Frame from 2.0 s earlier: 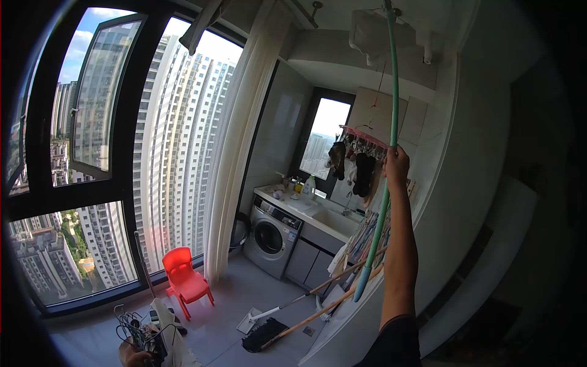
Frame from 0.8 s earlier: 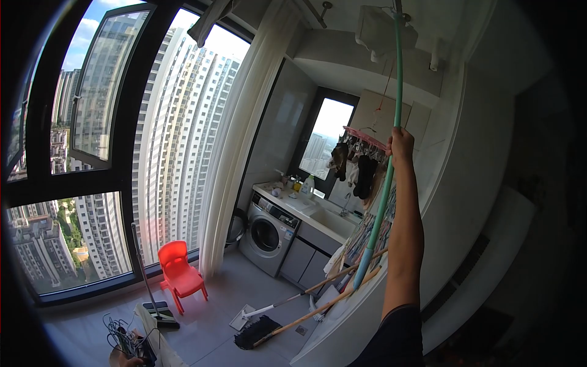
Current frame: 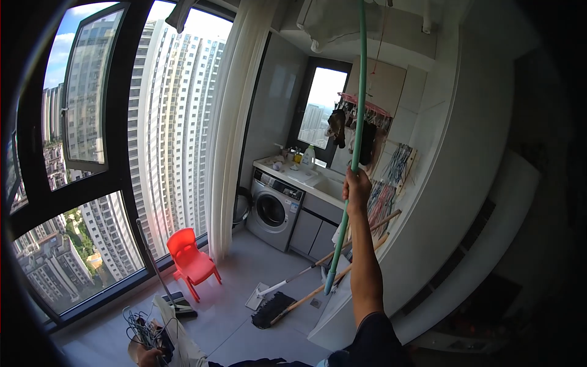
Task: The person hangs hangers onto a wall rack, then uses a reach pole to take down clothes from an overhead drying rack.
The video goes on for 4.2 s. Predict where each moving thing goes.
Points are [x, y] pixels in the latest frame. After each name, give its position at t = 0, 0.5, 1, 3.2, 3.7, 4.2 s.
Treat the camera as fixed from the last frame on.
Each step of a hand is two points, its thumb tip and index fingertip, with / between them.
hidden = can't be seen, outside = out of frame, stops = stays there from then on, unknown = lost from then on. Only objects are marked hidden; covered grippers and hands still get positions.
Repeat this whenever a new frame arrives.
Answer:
green reach pole: [359, 142] [353, 199] [281, 294] hidden hidden [130, 291]
bunch of hangers with clothes: [163, 339] [159, 311] [158, 255] hidden hidden outside
white garment on dark hanger: [335, 20] [316, 120] [259, 277] hidden hidden hidden
left hand: [158, 349]/[150, 336] [139, 303]/[144, 295] [152, 231]/[156, 226] unknown
right hand: [349, 169]/[349, 177] [333, 309]/[332, 316] outside unknown

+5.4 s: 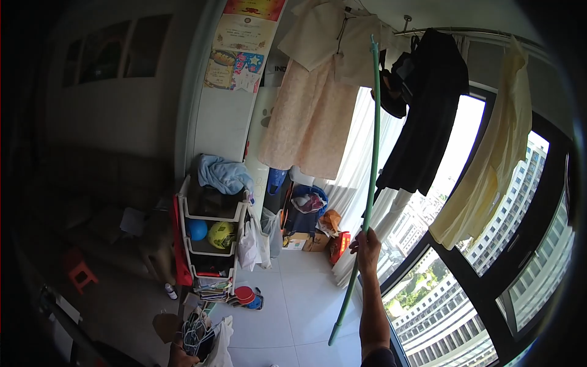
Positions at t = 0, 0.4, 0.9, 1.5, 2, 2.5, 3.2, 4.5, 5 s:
green reach pole: [371, 188] [362, 120] [357, 95] [356, 91] [354, 88] [354, 85] [373, 112] [284, 252] [228, 288]
bunch of hangers with clothes: [200, 338] [194, 308] [212, 289] [215, 286] [215, 285] [216, 285] [207, 296] [179, 347] [173, 359]
white garment on dark hanger: [220, 347] hidden hidden hidden hidden hidden hidden [193, 337] [190, 350]
beige shorts on pink hanger: [335, 46] [335, 46] [335, 46] [335, 46] [335, 46] [333, 38] [349, 55] [239, 274] [194, 329]
left hand: [192, 355]/[186, 338] [195, 330]/[185, 313] [207, 312]/[193, 298] [207, 310]/[192, 296] [205, 308]/[190, 294] [205, 309]/[190, 296] [202, 317]/[186, 301] [170, 355]/[136, 341] outside/[142, 359]
right hand: [363, 231]/[359, 231] [362, 121]/[358, 127] [356, 92]/[354, 95] [355, 87]/[353, 90] [352, 87]/[351, 90] [354, 80]/[351, 83] [362, 139]/[364, 140] [344, 279]/[348, 281] [300, 271]/[304, 270]

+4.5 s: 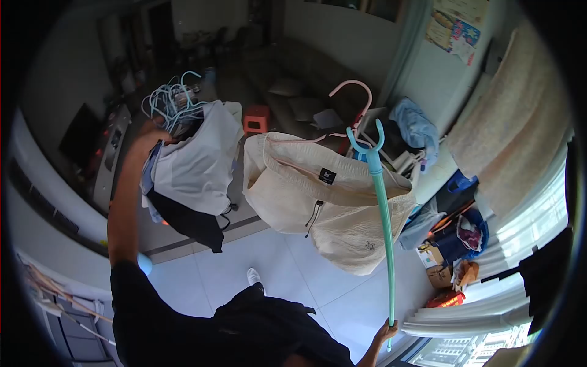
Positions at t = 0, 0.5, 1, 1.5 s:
green reach pole: [387, 234] [311, 207] [234, 234] [225, 233]
bunch of hangers with clothes: [183, 151] [165, 142] [128, 240] [116, 265]
white garment on dark hanger: [200, 161] [181, 155] hidden hidden
beige shorts on pink hanger: [326, 202] [248, 196] [168, 250] [98, 248]
left hand: [166, 138]/[169, 122] [158, 145]/[155, 126] [133, 247]/[132, 234] [133, 271]/[123, 265]
right hand: [390, 320]/[389, 327] [377, 265]/[380, 269] [313, 249]/[319, 251] [277, 214]/[280, 214]

